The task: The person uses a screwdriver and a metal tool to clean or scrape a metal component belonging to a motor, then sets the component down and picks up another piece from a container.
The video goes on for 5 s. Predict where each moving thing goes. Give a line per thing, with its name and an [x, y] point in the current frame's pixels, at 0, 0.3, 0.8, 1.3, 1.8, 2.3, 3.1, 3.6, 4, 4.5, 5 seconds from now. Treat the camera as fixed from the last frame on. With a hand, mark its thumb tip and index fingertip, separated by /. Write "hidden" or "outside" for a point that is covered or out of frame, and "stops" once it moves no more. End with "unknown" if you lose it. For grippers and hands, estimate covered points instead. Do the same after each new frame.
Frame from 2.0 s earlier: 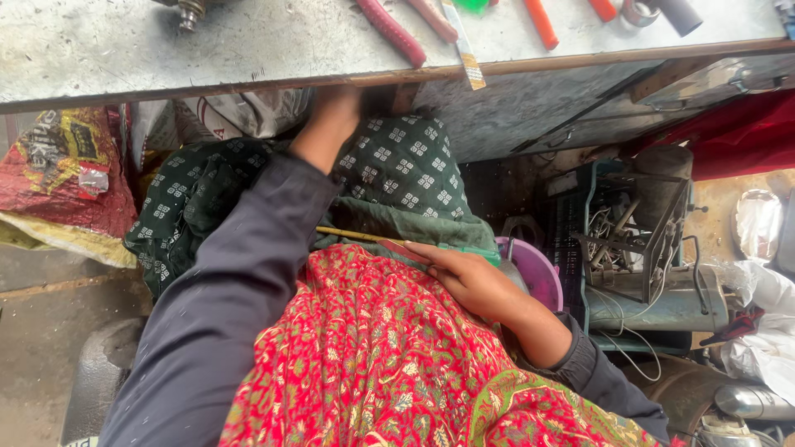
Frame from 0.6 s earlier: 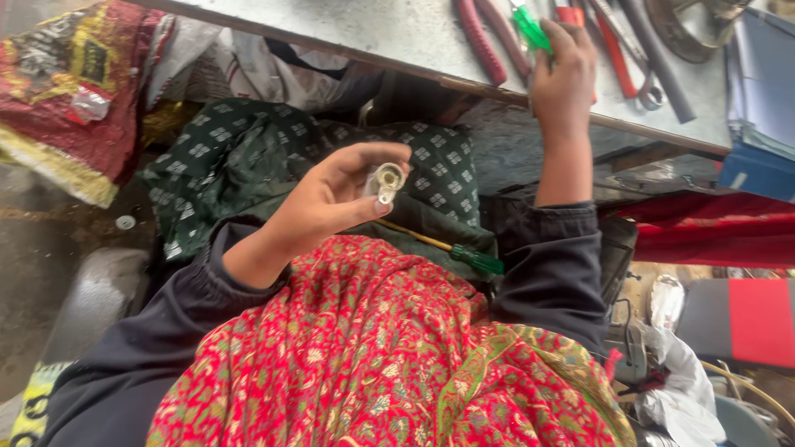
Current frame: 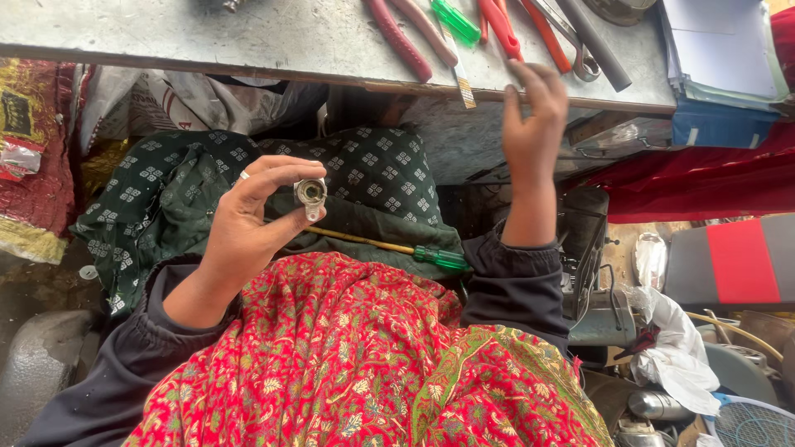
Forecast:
U-shaped metal bracket: [311, 196] [307, 156] [345, 140] [361, 89] [351, 45] [360, 39] [360, 39] [360, 39] [360, 39] [354, 44] [358, 47]
left hand: [320, 215]/[320, 175] [314, 177]/[315, 134] [350, 159]/[358, 74] [345, 83]/[415, 15] [344, 62]/outside [356, 52]/outside outside [374, 57]/outside [371, 66]/[364, 7] [347, 31]/outside [361, 76]/[353, 31]
right hand: [507, 87]/[507, 66] [532, 92]/[537, 71] [387, 179]/[392, 129] [349, 101]/[366, 56] [363, 74]/[379, 21] [373, 73]/[400, 23] [439, 88]/[461, 43] [586, 81]/[610, 55] [506, 140]/[510, 130] [446, 270]/[438, 234] [422, 258]/[418, 241]

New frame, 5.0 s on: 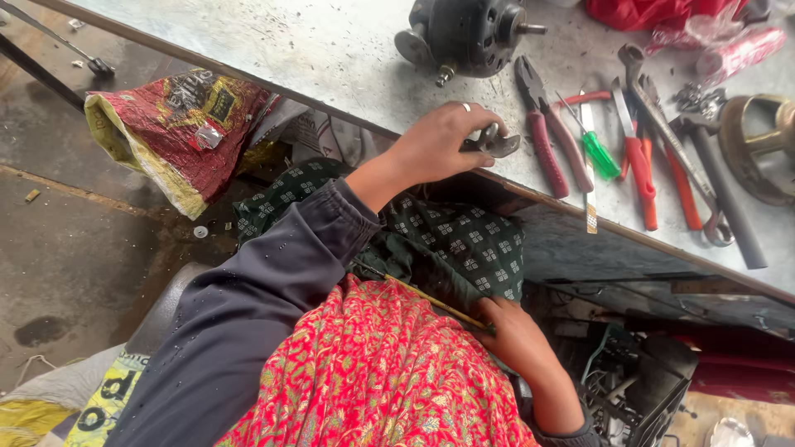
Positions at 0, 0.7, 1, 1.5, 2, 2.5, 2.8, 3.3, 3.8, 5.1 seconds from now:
U-shaped metal bracket: [497, 143] [399, 159] [470, 284] [496, 282] [492, 277] [479, 283] stops
long screwdriver with yellow shaft and green handle: [441, 305] [446, 300] [441, 298] [430, 292] stops
green cloth rag: [410, 263] [410, 263] [410, 263] [410, 263] [327, 244] [350, 245] [341, 276] [343, 249] stops
left hand: [490, 165]/[499, 130] [395, 172]/[387, 145] [460, 297]/[465, 256] [340, 238]/[331, 179] [248, 247]/[243, 241] [315, 264]/[316, 249] [293, 252]/[266, 243] [294, 236]/[278, 196] unknown
right hand: [474, 335]/[476, 317] [492, 333]/[497, 306] [460, 307]/[479, 253] [486, 297]/[502, 257] [479, 294]/[495, 255] [471, 296]/[483, 259] [471, 297]/[483, 258] [474, 295]/[485, 256] [472, 295]/[485, 256] [465, 292]/[479, 260]

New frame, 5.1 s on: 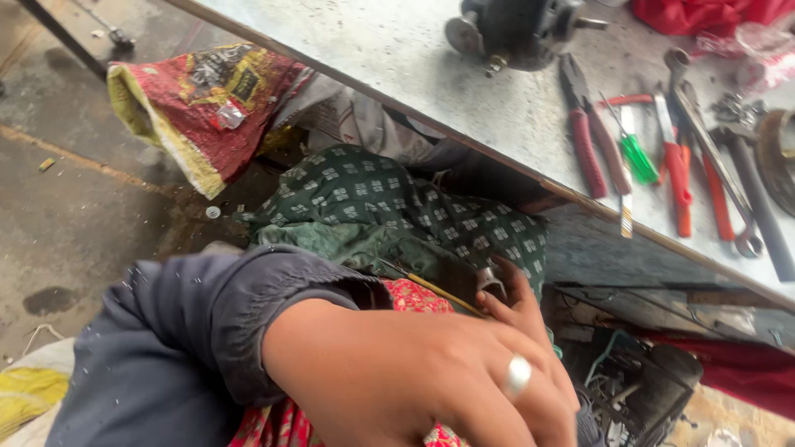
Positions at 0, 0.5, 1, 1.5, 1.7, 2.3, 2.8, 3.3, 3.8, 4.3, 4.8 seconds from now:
U-shaped metal bracket: [489, 282] [491, 283] [485, 299] [485, 340] [480, 338] [471, 284] [394, 211] [372, 200] [384, 197] [368, 245] [370, 297]
flat metal scraper blade: [626, 174] [626, 174] [626, 174] [626, 174] [626, 174] [626, 174] [626, 174] [634, 154] [675, 165] [426, 315] [421, 327]
left hand: [495, 369]/[521, 357] [487, 299]/[505, 258] [476, 304]/[507, 277] [480, 365]/[498, 333] [484, 359]/[497, 324] [470, 320]/[496, 268] [392, 174]/[423, 169] [376, 171]/[376, 151] [373, 155]/[383, 155] [355, 185]/[365, 165] [366, 235]/[373, 196]
right hand: [478, 295]/[493, 261] [477, 310]/[505, 275] [474, 353]/[523, 330] [480, 370]/[497, 368] [482, 366]/[494, 363] [503, 334]/[524, 307] [650, 166]/[659, 151] [620, 207]/[638, 179] [686, 208]/[670, 215] [463, 354]/[458, 310] [452, 372]/[443, 327]

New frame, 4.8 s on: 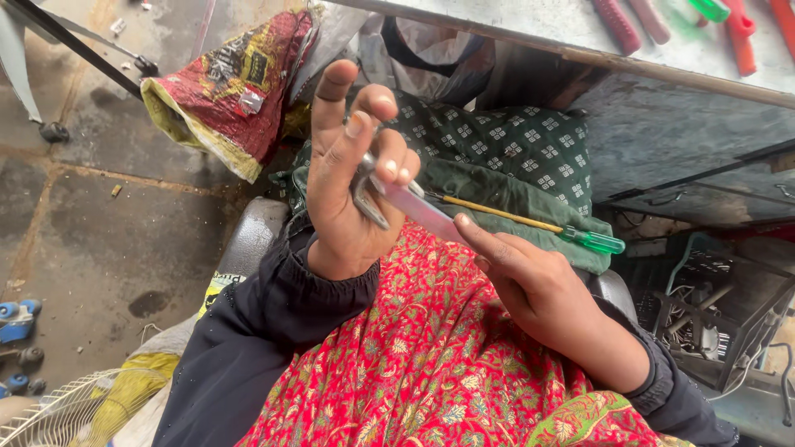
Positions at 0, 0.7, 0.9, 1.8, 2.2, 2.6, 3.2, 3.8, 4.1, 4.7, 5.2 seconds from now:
U-shaped metal bracket: [373, 186] [376, 203] [380, 198] [385, 186] [378, 173] [387, 197] [392, 181] [449, 155] [410, 162] [395, 167] [396, 181]
flat metal scraper blade: [441, 225] [430, 239] [438, 231] [428, 237] [450, 217] [445, 224] [444, 210] [508, 191] [481, 194] [458, 204] [453, 211]
left hand: [350, 119]/[347, 77] [377, 146]/[409, 63] [373, 144]/[395, 65] [375, 128]/[408, 68] [365, 121]/[388, 60] [375, 144]/[395, 77] [380, 132]/[404, 72] [429, 124]/[451, 81] [403, 129]/[420, 109] [387, 131]/[404, 82] [389, 141]/[415, 94]
right hand: [487, 269]/[463, 218] [464, 274]/[444, 238] [466, 269]/[450, 228] [473, 272]/[454, 232] [486, 263]/[472, 217] [479, 262]/[463, 218] [475, 253]/[466, 216] [522, 240]/[516, 196] [504, 237]/[501, 200] [487, 238]/[474, 200] [481, 239]/[463, 202]

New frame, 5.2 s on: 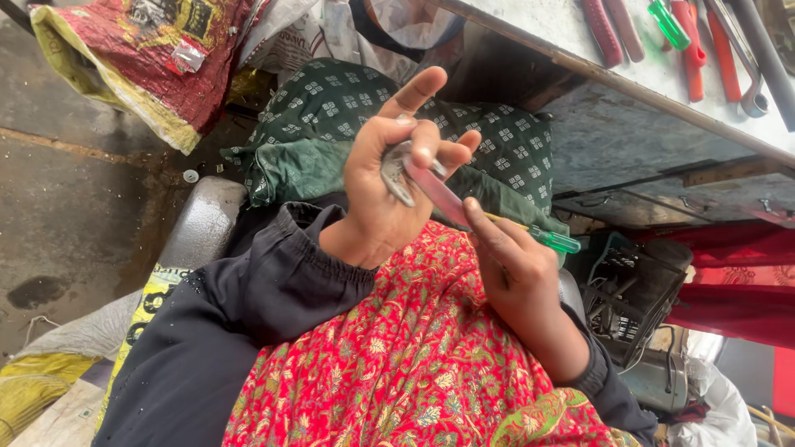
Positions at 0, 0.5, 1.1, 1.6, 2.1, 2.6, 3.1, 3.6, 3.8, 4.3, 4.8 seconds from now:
U-shaped metal bracket: [405, 169] [418, 185] [402, 159] [402, 183] [386, 166] [358, 141] [339, 137] [338, 140] [342, 138] [351, 141] [357, 143]
flat metal scraper blade: [450, 205] [443, 208] [452, 201] [427, 213] [435, 212] [575, 82] [568, 17] stops
red-handled knife: [687, 31] [687, 31] [687, 31] [687, 31] [687, 31] [687, 31] [679, 26] [674, 23] [681, 17] [668, 15] [665, 23]
left hand: [405, 123]/[440, 74] [420, 136]/[451, 93] [405, 114]/[432, 68] [406, 126]/[445, 62] [386, 105]/[421, 52] [349, 86]/[363, 69] [335, 86]/[341, 84] [337, 92]/[345, 86] [342, 91]/[349, 89] [353, 92]/[362, 90] [361, 94]/[372, 86]
right hand: [479, 238]/[471, 200] [473, 233]/[466, 200] [482, 237]/[476, 197] [447, 247]/[445, 211] [459, 249]/[458, 208] [584, 137]/[595, 90] [663, 10]/outside [688, 49]/[689, 37] [686, 29]/[695, 25] [649, 39]/[664, 17] [684, 95]/[693, 81]

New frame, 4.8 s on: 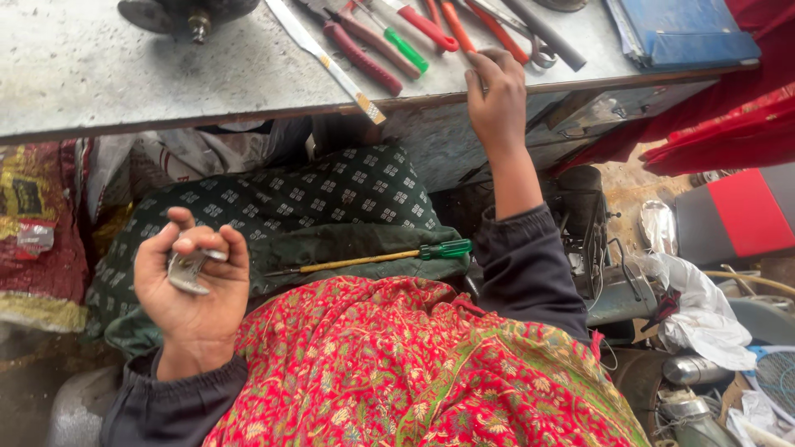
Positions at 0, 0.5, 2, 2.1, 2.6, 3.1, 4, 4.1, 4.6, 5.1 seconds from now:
U-shaped metal bracket: [191, 269] [200, 269] [174, 264] [173, 264] [177, 265] [218, 296] [241, 322] [244, 323] [253, 308] [246, 293]
small red-handled cutting pliers: [349, 7] [349, 7] outside outside [274, 154] [281, 343] [263, 386] [264, 387] [274, 384] [259, 393]
red-handled knife: [420, 21] [403, 14] [443, 27] [443, 27] [443, 27] [443, 27] [443, 27] [443, 27] [443, 27] hidden
left hand: [169, 226]/[175, 214] [179, 225]/[185, 215] [150, 232]/[157, 220] [150, 232]/[157, 219] [144, 228]/[150, 216] [179, 257]/[197, 217] [196, 281]/[225, 238] [207, 279]/[238, 237] [233, 271]/[266, 230] [219, 259]/[245, 211]
right hand: [469, 70]/[471, 54] [411, 14]/[411, 3] outside outside [440, 144]/[429, 173] [361, 340]/[345, 336] [324, 356]/[315, 358] [319, 355]/[310, 351] [322, 343]/[297, 341] [317, 338]/[292, 303]

